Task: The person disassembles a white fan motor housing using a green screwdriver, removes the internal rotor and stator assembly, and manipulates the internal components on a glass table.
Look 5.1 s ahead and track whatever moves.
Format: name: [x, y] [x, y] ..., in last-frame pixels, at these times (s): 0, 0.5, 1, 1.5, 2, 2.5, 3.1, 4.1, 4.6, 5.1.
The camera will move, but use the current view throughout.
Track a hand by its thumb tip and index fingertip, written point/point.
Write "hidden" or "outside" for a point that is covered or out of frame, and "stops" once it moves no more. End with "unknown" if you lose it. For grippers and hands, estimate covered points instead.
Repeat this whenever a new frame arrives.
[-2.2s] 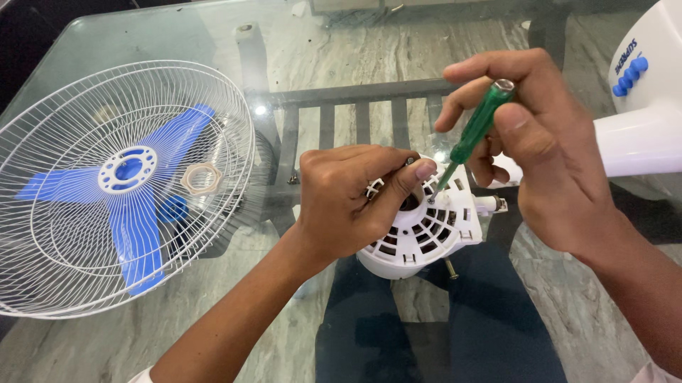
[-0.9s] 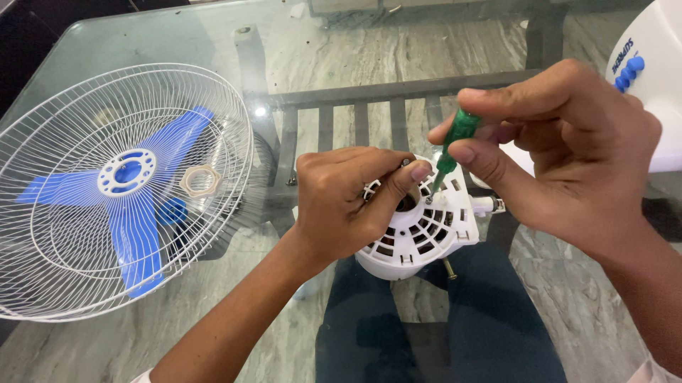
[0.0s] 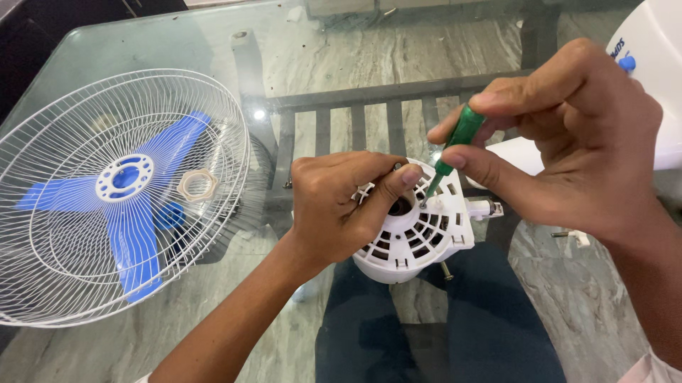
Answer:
green screwdriver: [454, 146] [439, 153] [450, 140] [456, 144] [460, 137] [457, 140] [455, 148] [452, 150] stops
right hand: [461, 158]/[492, 109] [449, 172]/[461, 127] [444, 158]/[460, 93] [456, 163]/[484, 100] [462, 161]/[492, 90] [460, 162]/[489, 97] [464, 174]/[484, 109] [463, 172]/[480, 109] [462, 176]/[467, 117] [453, 183]/[470, 120]

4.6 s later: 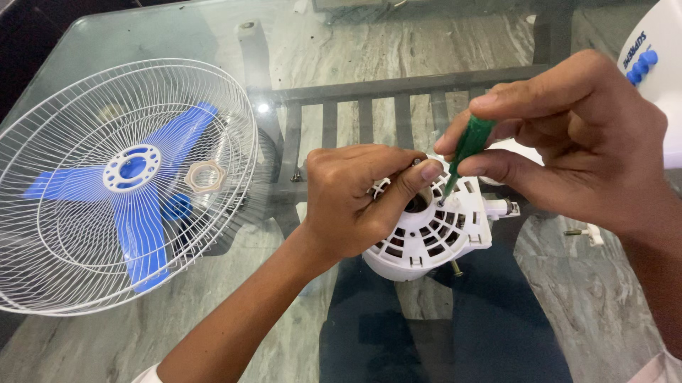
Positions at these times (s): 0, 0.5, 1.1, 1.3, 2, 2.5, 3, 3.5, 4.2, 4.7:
green screwdriver: [468, 147] [471, 147] [485, 135] [525, 101] [486, 179] [482, 189] [493, 187] [503, 184] [490, 185] [486, 197]
right hand: [480, 168]/[489, 108] [471, 176]/[493, 110] [481, 150]/[504, 89] [511, 125]/[525, 56] [443, 222]/[438, 190] [456, 218]/[434, 179] [453, 229]/[443, 183] [467, 217]/[445, 188] [450, 224]/[446, 187] [472, 221]/[446, 201]

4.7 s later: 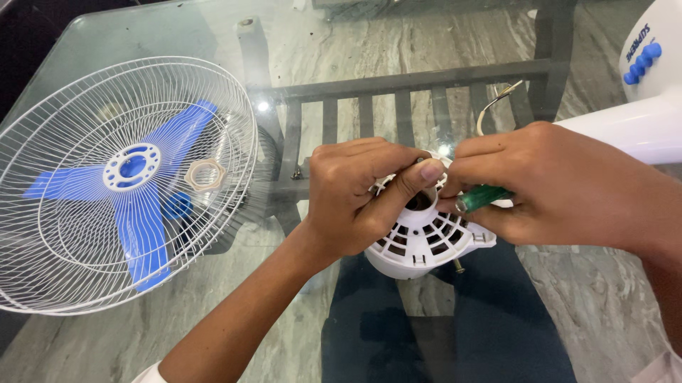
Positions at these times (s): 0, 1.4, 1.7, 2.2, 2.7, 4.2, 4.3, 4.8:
green screwdriver: [485, 196] [493, 190] [497, 185] [489, 199] [494, 192] [495, 194] [490, 197] [495, 181]
right hand: [471, 220]/[445, 200] [458, 226]/[447, 197] [464, 224]/[447, 186] [488, 210]/[440, 194] [465, 227]/[446, 180] [480, 211]/[462, 196] [473, 212]/[449, 193] [473, 204]/[448, 178]

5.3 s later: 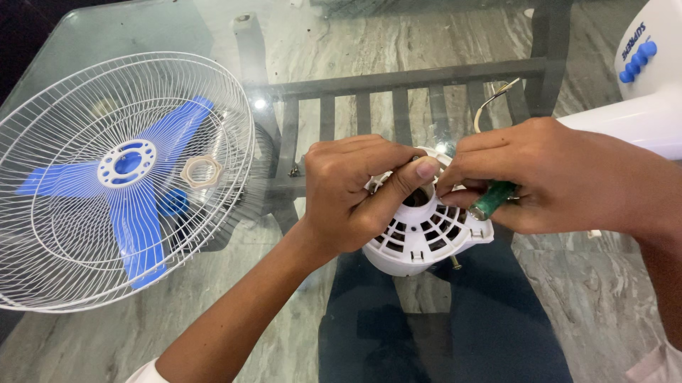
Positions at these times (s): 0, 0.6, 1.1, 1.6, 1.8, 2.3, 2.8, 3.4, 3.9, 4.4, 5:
green screwdriver: [494, 198] [499, 187] [480, 193] [471, 201] [471, 205] [502, 176] [491, 175] [522, 175] [525, 186] [502, 209] [499, 206]
white fan motor housing: [425, 216] [425, 217] [426, 217] [426, 217] [426, 216] [427, 217] [428, 216] [430, 215] [433, 211] [416, 224] [407, 227]
small metal screw: [440, 196] [440, 196] hidden hidden hidden hidden hidden [479, 151] [496, 150] [472, 178] hidden
left hand: [431, 161]/[431, 161] [428, 161]/[429, 160] [431, 164]/[430, 160] [430, 163]/[432, 159] [432, 163]/[432, 160] [432, 168]/[430, 167] [430, 165]/[428, 162] [436, 158]/[433, 156] [439, 184]/[436, 179] [430, 221]/[426, 220] [424, 235]/[420, 231]
right hand: [462, 211]/[450, 196] [467, 217]/[452, 185] [460, 219]/[454, 187] [465, 231]/[448, 180] [463, 232]/[454, 178] [485, 197]/[466, 147] [487, 200]/[468, 164] [485, 151]/[497, 149] [502, 156]/[513, 148] [477, 180]/[487, 176] [478, 178]/[492, 171]

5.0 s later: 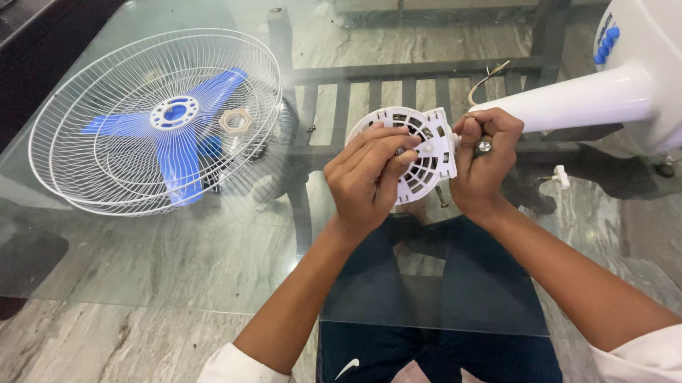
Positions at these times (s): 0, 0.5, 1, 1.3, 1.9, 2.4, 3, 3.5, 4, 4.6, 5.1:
green screwdriver: [483, 148] [489, 142] [477, 137] [483, 127] [482, 141] [473, 144] [467, 144] [477, 146] [459, 169] stops
white fan motor housing: [403, 155] [403, 158] [406, 134] [411, 119] [411, 122] [416, 123] [407, 126] [408, 126] [401, 117] [404, 119] [406, 119]
left hand: [414, 145]/[412, 143] [417, 158]/[412, 154] [428, 165]/[426, 154] [429, 185]/[429, 169] [436, 187]/[412, 177] [423, 166]/[436, 183] [423, 174]/[439, 187] [425, 181]/[421, 195] [405, 165]/[408, 183] [415, 169]/[419, 178] [419, 167]/[426, 180]
right hand: [466, 123]/[479, 118] [474, 120]/[483, 119] [463, 122]/[472, 117] [470, 113]/[477, 113] [468, 128]/[477, 124] [461, 135]/[465, 120] [458, 139]/[463, 127] [467, 145]/[472, 128] [446, 171]/[444, 156] [449, 168]/[438, 151] [451, 168]/[439, 151]

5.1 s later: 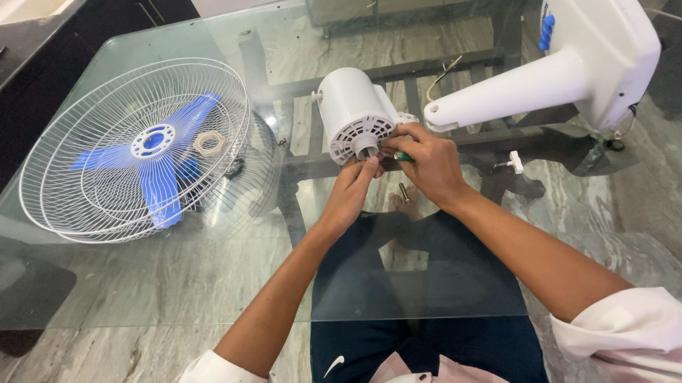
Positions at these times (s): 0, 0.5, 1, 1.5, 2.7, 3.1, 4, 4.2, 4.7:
green screwdriver: [404, 156] [394, 154] [408, 141] [390, 158] [395, 153] [400, 150] [399, 150] [401, 147] [391, 155]
right hand: [401, 156]/[386, 141] [391, 154]/[384, 142] [385, 144]/[390, 136] [387, 160]/[386, 145] [384, 152]/[383, 139] [382, 147]/[387, 140] [383, 149]/[388, 141] [379, 146]/[389, 141] [386, 153]/[384, 142]

